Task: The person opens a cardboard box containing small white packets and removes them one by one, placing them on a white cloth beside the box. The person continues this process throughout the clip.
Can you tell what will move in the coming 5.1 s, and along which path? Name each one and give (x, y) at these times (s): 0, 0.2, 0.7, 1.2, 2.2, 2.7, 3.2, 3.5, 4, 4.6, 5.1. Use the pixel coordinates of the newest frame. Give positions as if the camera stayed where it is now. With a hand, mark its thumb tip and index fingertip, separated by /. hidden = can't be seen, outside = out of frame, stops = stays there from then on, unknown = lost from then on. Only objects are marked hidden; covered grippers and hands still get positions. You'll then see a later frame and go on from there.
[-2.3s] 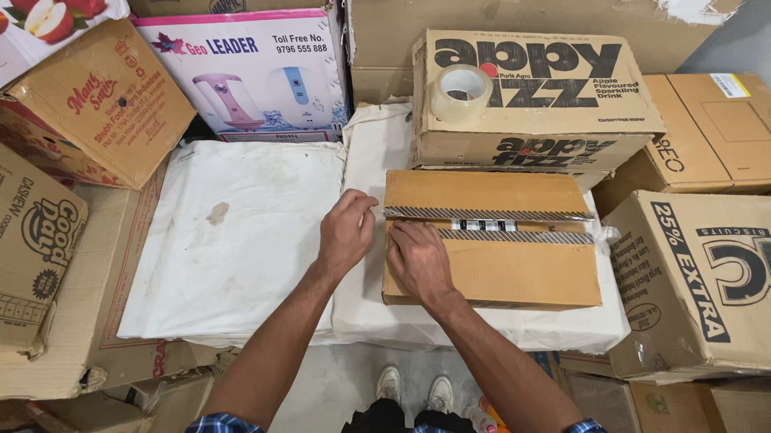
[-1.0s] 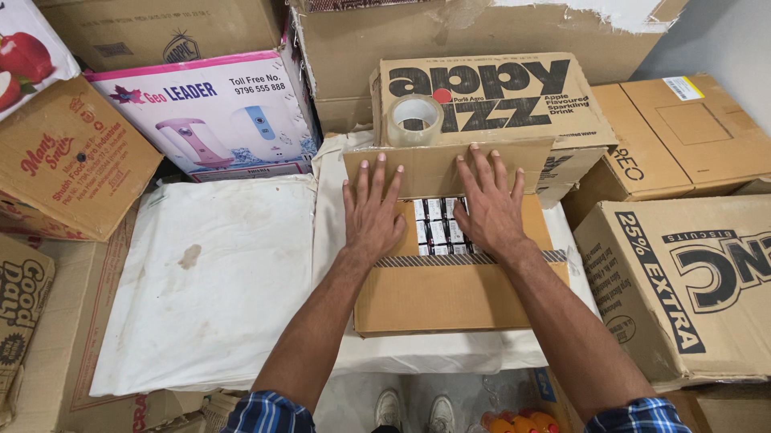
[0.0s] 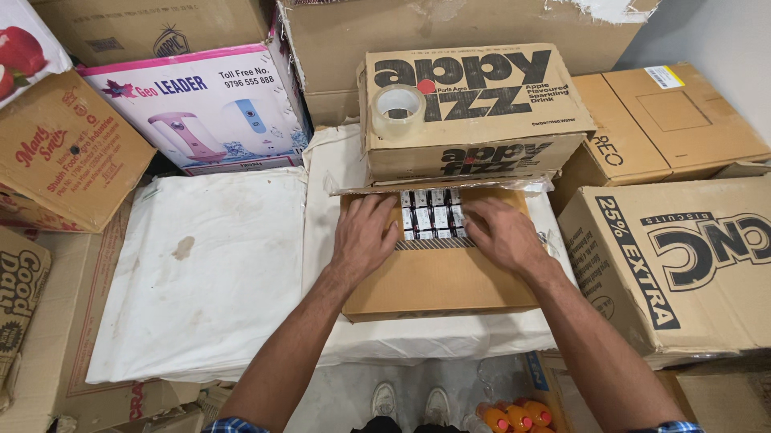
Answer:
left hand: (393, 228)/(395, 201) (385, 212)/(378, 170) (385, 174)/(368, 140) (388, 177)/(364, 139) (386, 181)/(365, 139) (387, 179)/(364, 140) (386, 178)/(365, 140) (385, 182)/(363, 140) (371, 182)/(352, 147) (347, 162)/(339, 160) (347, 156)/(341, 165)
right hand: (467, 222)/(462, 208) (483, 193)/(491, 167) (486, 151)/(485, 140) (485, 132)/(490, 124) (512, 135)/(519, 136) (520, 126)/(523, 131) (522, 128)/(522, 135) (530, 126)/(525, 118) (532, 149)/(525, 131) (521, 147)/(525, 147) (517, 135)/(525, 142)

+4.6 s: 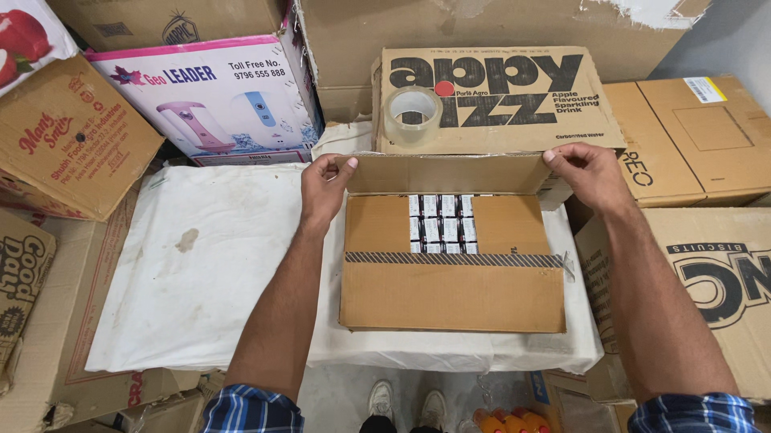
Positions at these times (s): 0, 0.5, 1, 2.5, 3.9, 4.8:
brown cardboard box with striped tape: (451, 256) (449, 256) (450, 256) (448, 265) (448, 280) (444, 286)
left hand: (356, 160)/(348, 156) (356, 152)/(349, 161) (358, 150)/(351, 155) (434, 259)/(426, 250) (436, 361)/(423, 341) (388, 293)/(351, 254)
right hand: (542, 156)/(546, 155) (539, 141)/(546, 149) (544, 149)/(550, 131) (465, 254)/(464, 249) (475, 378)/(459, 340) (528, 287)/(531, 276)

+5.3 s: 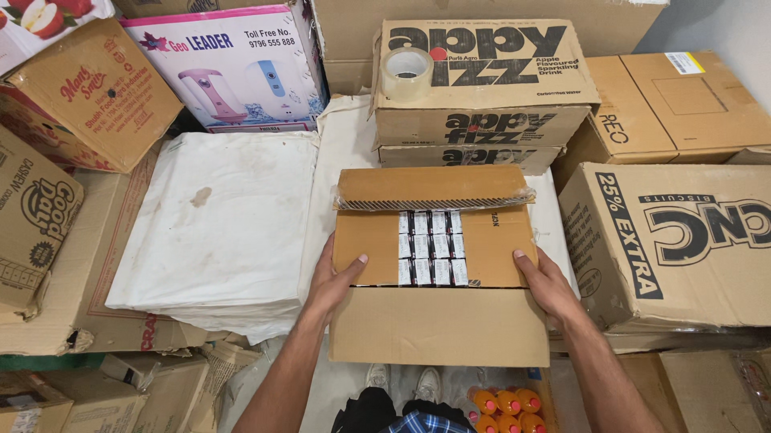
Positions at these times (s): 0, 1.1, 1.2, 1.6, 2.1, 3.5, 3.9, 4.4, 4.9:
brown cardboard box with striped tape: (434, 249) (435, 232) (435, 234) (435, 234) (436, 235) (434, 232) (438, 233) (440, 230) (433, 232)
left hand: (373, 252)/(343, 223) (354, 124)/(351, 143) (353, 126)/(348, 144) (351, 126)/(345, 111) (358, 124)/(353, 123) (345, 124)/(314, 112) (443, 196)/(439, 180) (506, 216)/(516, 201) (563, 289)/(562, 255)
right hand: (512, 250)/(514, 248) (527, 124)/(537, 119) (527, 125)/(539, 120) (529, 122)/(543, 103) (518, 122)/(525, 129) (529, 132)/(540, 129) (462, 207)/(467, 188) (545, 203)/(540, 168) (588, 229)/(588, 218)

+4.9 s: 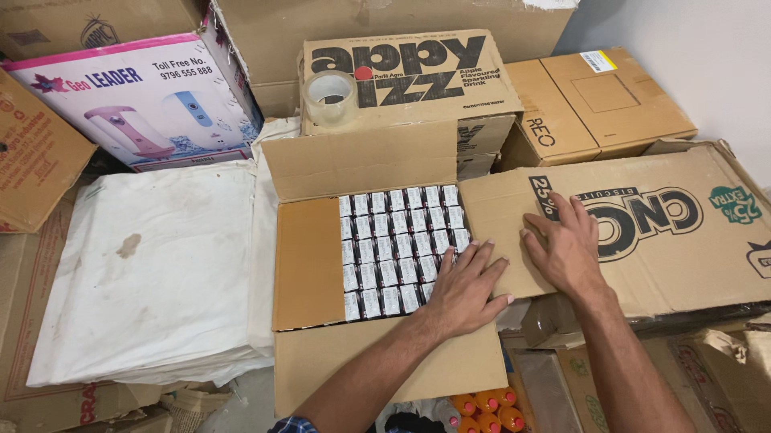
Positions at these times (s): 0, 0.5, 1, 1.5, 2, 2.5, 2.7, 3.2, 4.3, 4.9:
left hand: (509, 299)/(505, 263) (504, 311)/(506, 267) (495, 308)/(493, 265) (498, 309)/(490, 255) (460, 294)/(451, 246) (345, 224)/(330, 179) (350, 224)/(326, 183) (342, 222)/(326, 185) (264, 245)/(263, 234) (273, 232)/(275, 223)
right hand: (527, 233)/(526, 222) (525, 238)/(522, 222) (513, 241)/(523, 214) (495, 255)/(497, 235) (466, 248)/(459, 230) (414, 196)/(432, 154) (403, 194)/(424, 157) (403, 199)/(424, 164) (282, 238)/(282, 205) (287, 236)/(289, 203)

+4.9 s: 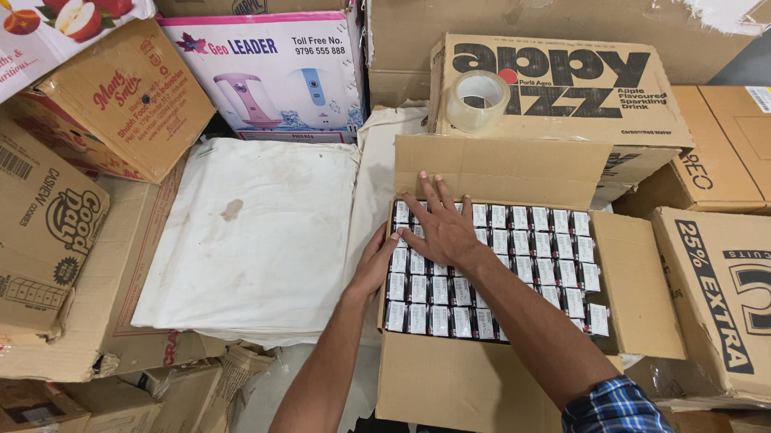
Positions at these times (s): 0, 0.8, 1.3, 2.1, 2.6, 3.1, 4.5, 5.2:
left hand: (402, 229)/(394, 216) (414, 214)/(397, 174) (414, 198)/(395, 162) (417, 203)/(396, 163) (411, 189)/(394, 153) (420, 156)/(414, 139) (419, 138)/(405, 115) (412, 152)/(397, 130)
right hand: (400, 231)/(404, 197) (466, 209)/(465, 189) (567, 212)/(600, 183) (567, 216)/(600, 185) (577, 210)/(615, 178) (527, 194)/(537, 157) (458, 186)/(453, 152) (462, 189)/(456, 156)

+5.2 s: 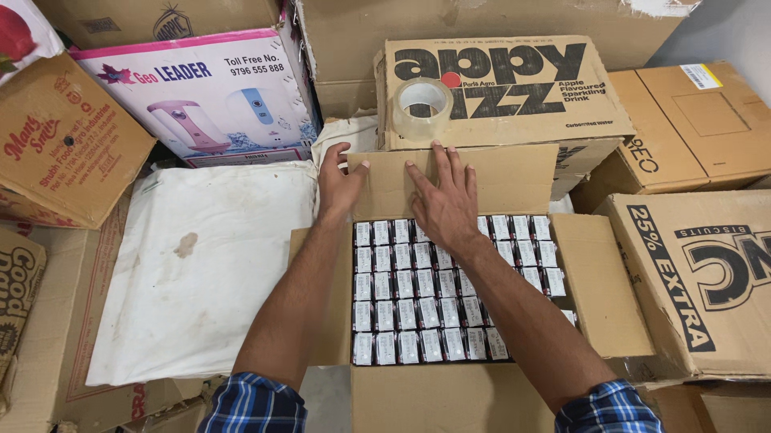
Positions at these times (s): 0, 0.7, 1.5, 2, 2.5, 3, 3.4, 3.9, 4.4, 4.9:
small white packet: (363, 233) (363, 233) (362, 235) (362, 235) (362, 236) (360, 230) (356, 217) (327, 227) (227, 221) (205, 236)
left hand: (364, 166)/(347, 144) (376, 176)/(368, 151) (369, 218)/(360, 179) (360, 245)/(362, 224) (355, 244)/(353, 233) (356, 244)/(356, 217) (353, 233)/(358, 199) (333, 250)/(335, 206) (224, 233)/(219, 194) (200, 248)/(199, 235)
right hand: (418, 199)/(408, 166) (421, 197)/(408, 167) (436, 223)/(424, 206) (379, 242)/(368, 222) (372, 242)/(370, 226) (370, 245)/(365, 217) (366, 236)/(362, 198) (328, 244)/(340, 208) (245, 237)/(240, 203) (221, 246)/(218, 228)

